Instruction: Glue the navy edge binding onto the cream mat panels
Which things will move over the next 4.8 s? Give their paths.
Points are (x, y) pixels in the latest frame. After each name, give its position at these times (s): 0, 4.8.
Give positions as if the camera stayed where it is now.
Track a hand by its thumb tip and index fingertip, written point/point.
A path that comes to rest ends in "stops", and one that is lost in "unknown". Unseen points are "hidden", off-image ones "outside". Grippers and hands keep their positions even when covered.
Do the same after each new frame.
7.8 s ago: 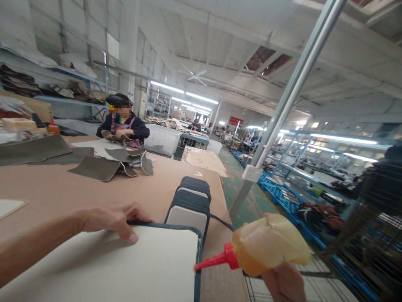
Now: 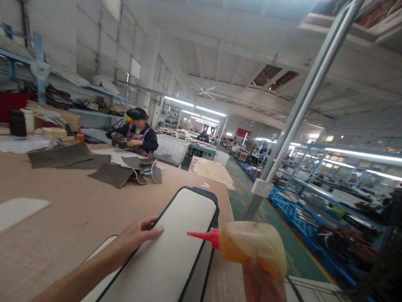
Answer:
glue squeeze bottle with red nozzle: (250, 245) (250, 282)
cream mat panel with navy edging: (165, 250) (142, 256)
left hand: (166, 226)/(168, 221) (140, 237)/(148, 220)
right hand: (253, 254)/(262, 235) (261, 282)/(260, 261)

